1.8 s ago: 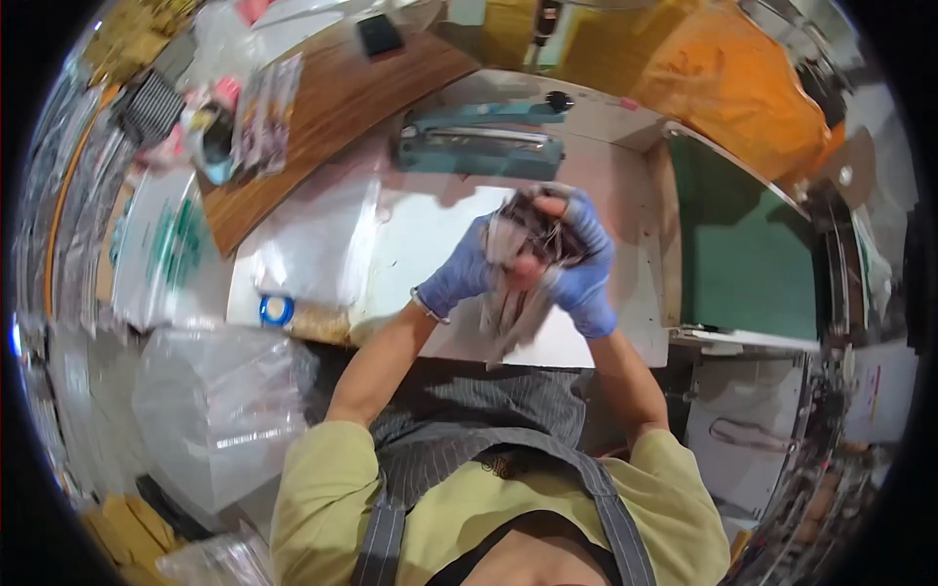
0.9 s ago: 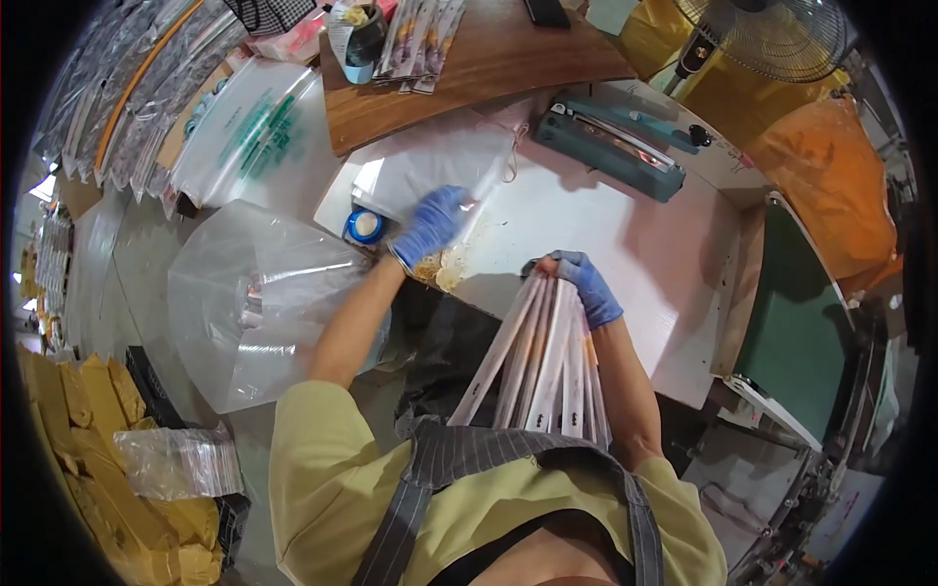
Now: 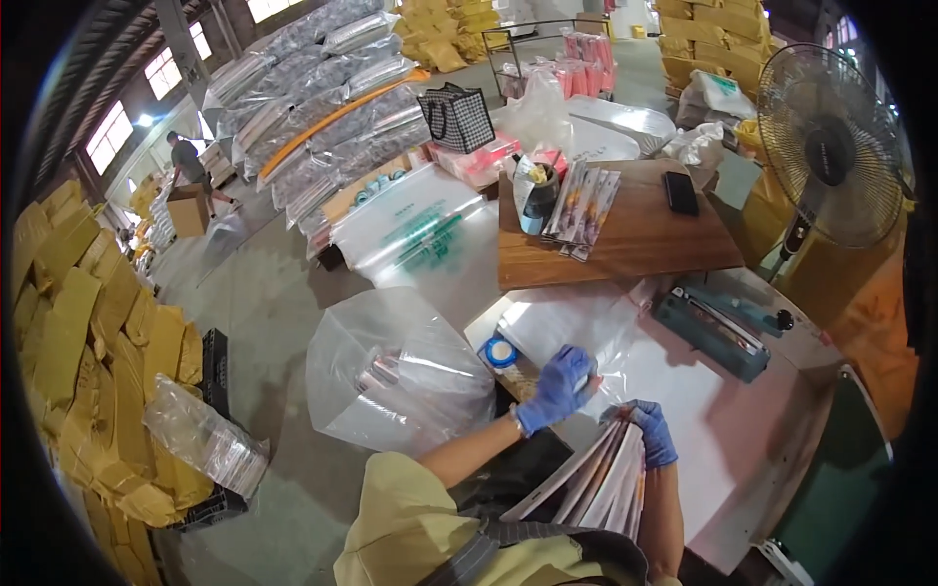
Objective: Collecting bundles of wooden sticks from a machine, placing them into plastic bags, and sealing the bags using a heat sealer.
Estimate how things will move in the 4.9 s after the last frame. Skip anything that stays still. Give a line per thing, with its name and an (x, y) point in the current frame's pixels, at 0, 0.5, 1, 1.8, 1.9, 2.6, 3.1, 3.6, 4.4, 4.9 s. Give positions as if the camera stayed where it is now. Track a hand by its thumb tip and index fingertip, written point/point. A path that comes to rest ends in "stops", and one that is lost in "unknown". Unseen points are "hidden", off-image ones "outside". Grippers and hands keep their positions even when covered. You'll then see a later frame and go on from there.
bundle of wrapped sticks: (601, 476) (617, 485) (605, 486) (675, 396) (671, 394) (700, 356) (712, 438) (671, 399) (657, 395) (646, 383)
clear plastic bag: (579, 344) (593, 342) (620, 383) (681, 387) (677, 386) (709, 350) (722, 426) (675, 393) (661, 391) (649, 380)
single wrapped stick packet: hidden hidden hidden (655, 528) (665, 457) hidden hidden hidden hidden hidden
left hand: (601, 385)/(593, 381) (572, 342)/(581, 313) (589, 437)/(634, 440) (642, 410)/(685, 406) (651, 421)/(693, 416) (730, 291)/(730, 301) (744, 415)/(747, 390) (691, 367)/(684, 362) (616, 344)/(612, 340) (571, 307)/(574, 295)
right hand: (632, 413)/(619, 415) (660, 410)/(646, 413) (636, 448)/(641, 431) (623, 553)/(650, 535) (655, 501)/(675, 483) (778, 335)/(785, 324) (799, 316)/(800, 319) (773, 320)/(772, 318) (625, 373)/(640, 369) (610, 348)/(620, 343)

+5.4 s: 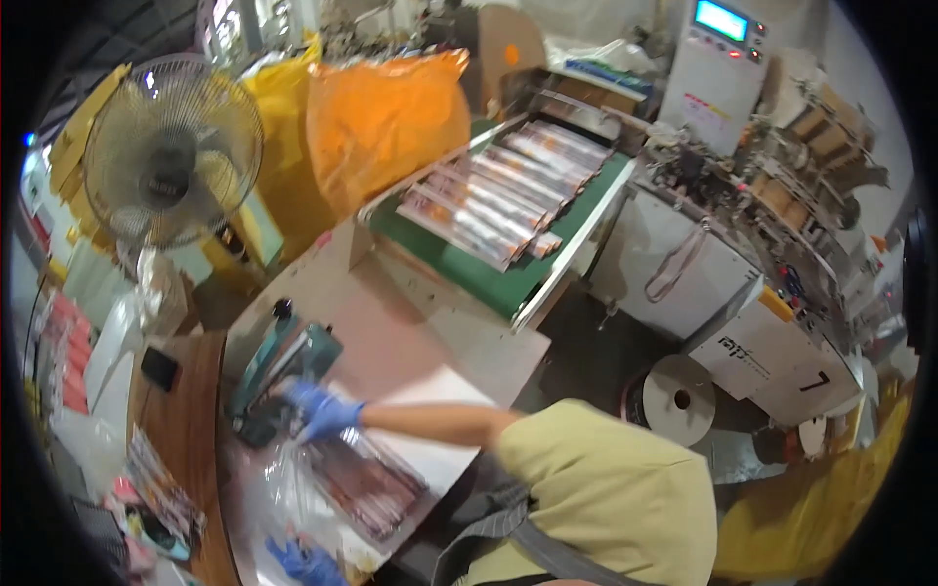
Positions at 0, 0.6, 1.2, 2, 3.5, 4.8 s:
bundle of wrapped sticks: (506, 190) (506, 190) (488, 208) (455, 237) (402, 317) (456, 531)
clear plastic bag: (286, 483) (307, 489) (307, 489) (307, 489) (307, 489) (352, 438)
left hand: (323, 538)/(302, 528) (415, 350)/(389, 337) (401, 342)/(376, 329) (391, 304)/(375, 310) (396, 356)/(386, 327) (423, 473)/(434, 454)
right hand: (303, 445)/(277, 389) (527, 287)/(544, 251) (565, 156)/(579, 146) (466, 227)/(476, 205) (477, 378)/(414, 292) (418, 412)/(395, 421)

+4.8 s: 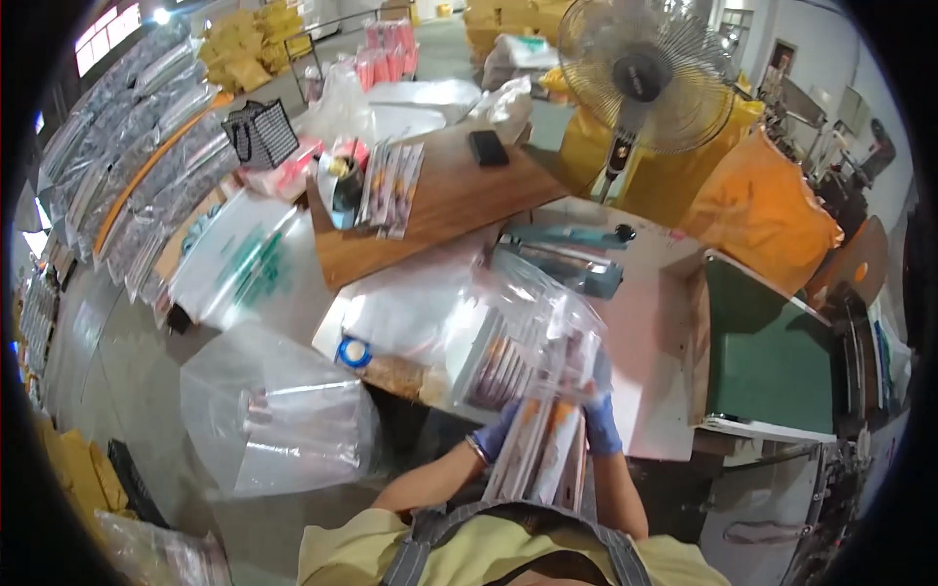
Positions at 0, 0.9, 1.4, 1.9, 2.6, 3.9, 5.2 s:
bundle of wrapped sticks: (495, 359) (495, 359) (495, 359) (495, 359) (499, 435) hidden hidden
clear plastic bag: (495, 356) (495, 356) (495, 356) (495, 356) (498, 435) hidden hidden
teal heat sealer: (561, 259) (561, 259) (561, 259) (544, 244) (519, 260) stops
bundle of wrapped sticks: (545, 418) (633, 349) (620, 362) (541, 324) (536, 351) (304, 425) (288, 421)
clear plastic bag: (545, 322) (645, 339) (622, 343) (551, 314) (545, 338) (296, 421) (285, 419)
left hand: (536, 391)/(553, 394) (603, 280)/(601, 277) (626, 350)/(623, 323) (544, 276)/(544, 280) (521, 353)/(509, 338) (241, 364)/(239, 328) (458, 301)/(452, 272)
right hand: (594, 363)/(575, 350) (720, 331)/(720, 324) (645, 259)/(651, 253) (604, 223)/(605, 221) (553, 341)/(585, 330) (287, 422)/(273, 382) (493, 340)/(502, 328)

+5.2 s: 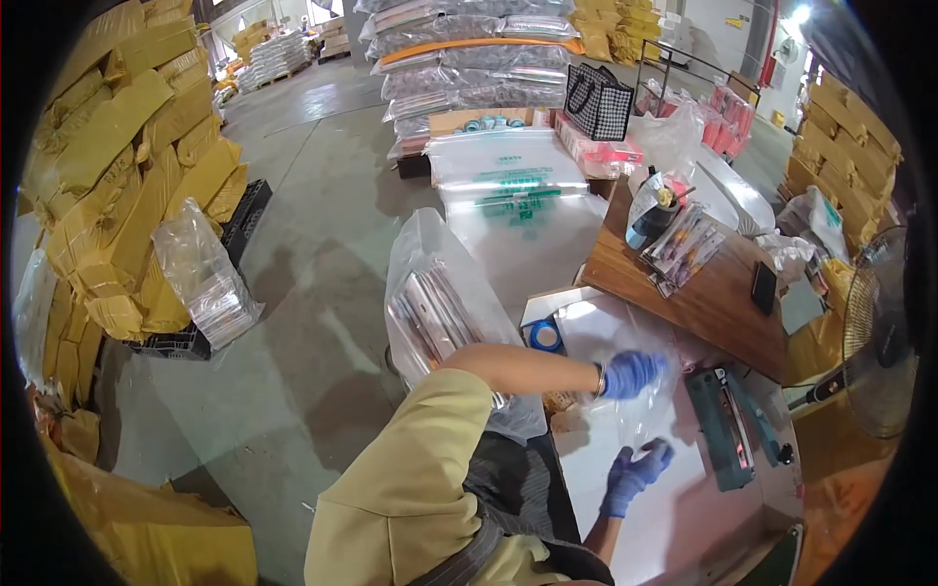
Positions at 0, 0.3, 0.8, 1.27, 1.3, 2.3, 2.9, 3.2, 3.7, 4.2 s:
bundle of wrapped sticks: hidden hidden hidden hidden hidden hidden outside outside outside (721, 545)
clear plastic bag: (638, 396) (655, 403) (624, 364) stops
left hand: (647, 383)/(665, 358) (630, 383)/(656, 380) (657, 464)/(682, 442) (671, 485)/(693, 473) (671, 487)/(693, 475) (702, 533)/(720, 521) (699, 560)/(722, 551) (705, 564)/(726, 557) (743, 553)/(736, 534) (745, 519)/(735, 520)
right hand: (641, 436)/(655, 435) (686, 429)/(718, 427) (661, 580)/(675, 572) unknown

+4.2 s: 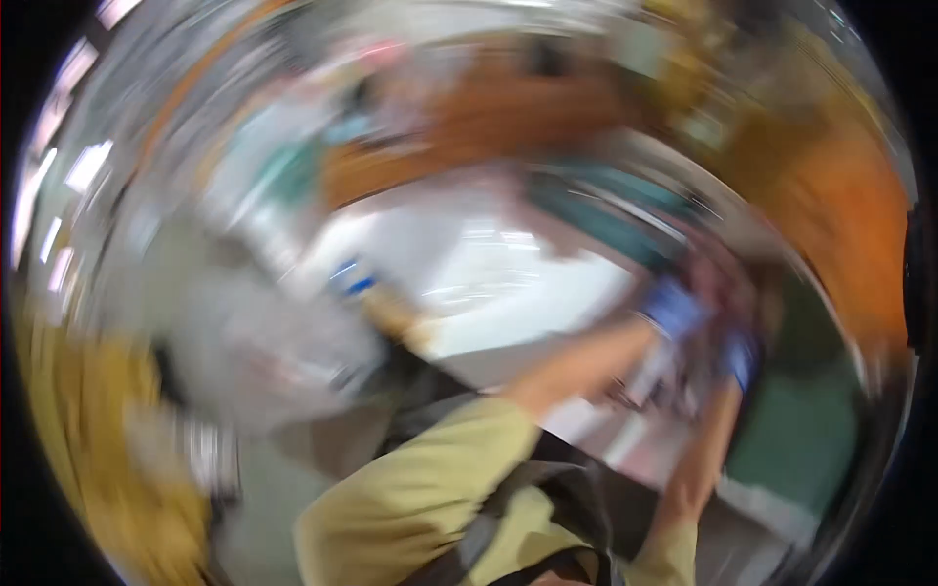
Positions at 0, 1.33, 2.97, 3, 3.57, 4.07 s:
bundle of wrapped sticks: (696, 330) (606, 255) (486, 306) (484, 303) (509, 355) (547, 263)
clear plastic bag: (476, 264) (476, 264) (583, 269) (584, 266) (554, 349) (609, 270)
left hand: (722, 283)/(714, 290) (582, 302)/(642, 247) (555, 319)/(564, 320) (561, 315)/(570, 316) (525, 384)/(530, 378) (630, 204)/(629, 186)
right hand: (676, 278)/(683, 273) (599, 337)/(695, 276) (594, 243)/(587, 254) (601, 241)/(593, 253) (703, 291)/(690, 305) unknown

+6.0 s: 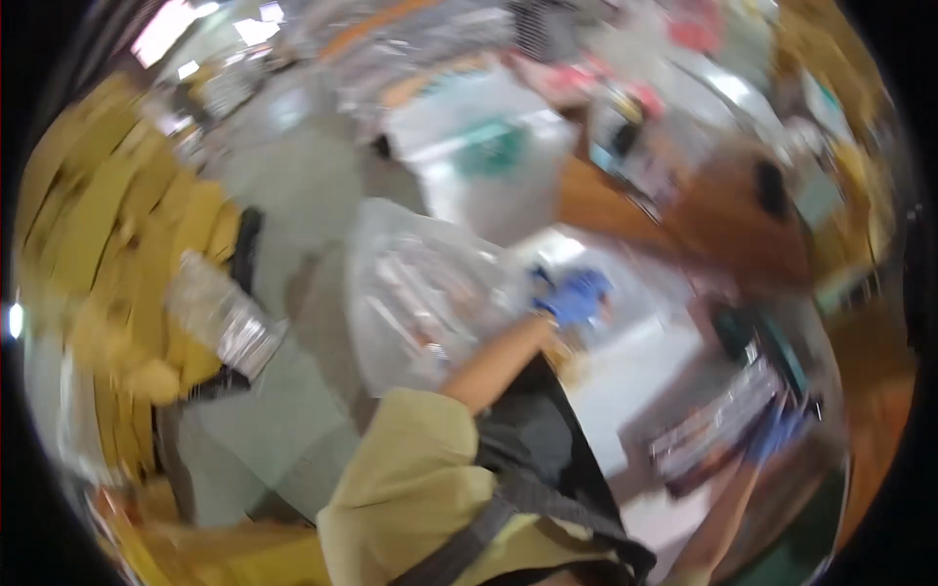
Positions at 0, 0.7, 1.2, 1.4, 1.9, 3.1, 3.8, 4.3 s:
bundle of wrapped sticks: (714, 432) (632, 411) (718, 410) stops
clear plastic bag: (718, 425) (638, 406) (722, 410) stops
clear plastic bag: (623, 293) (648, 305) (695, 334) (710, 335) stops
left hand: (605, 306)/(602, 299) (668, 322)/(675, 299) (659, 380)/(669, 356) (649, 470)/(684, 448) (732, 388)/(731, 343) (739, 449)/(757, 433) (742, 473)/(762, 457) (746, 487)/(765, 463)
right hand: (782, 390)/(795, 383) (692, 384)/(702, 367) (728, 377)/(768, 377) (672, 467)/(693, 463) (672, 525)/(683, 527) (668, 530)/(686, 530) unknown

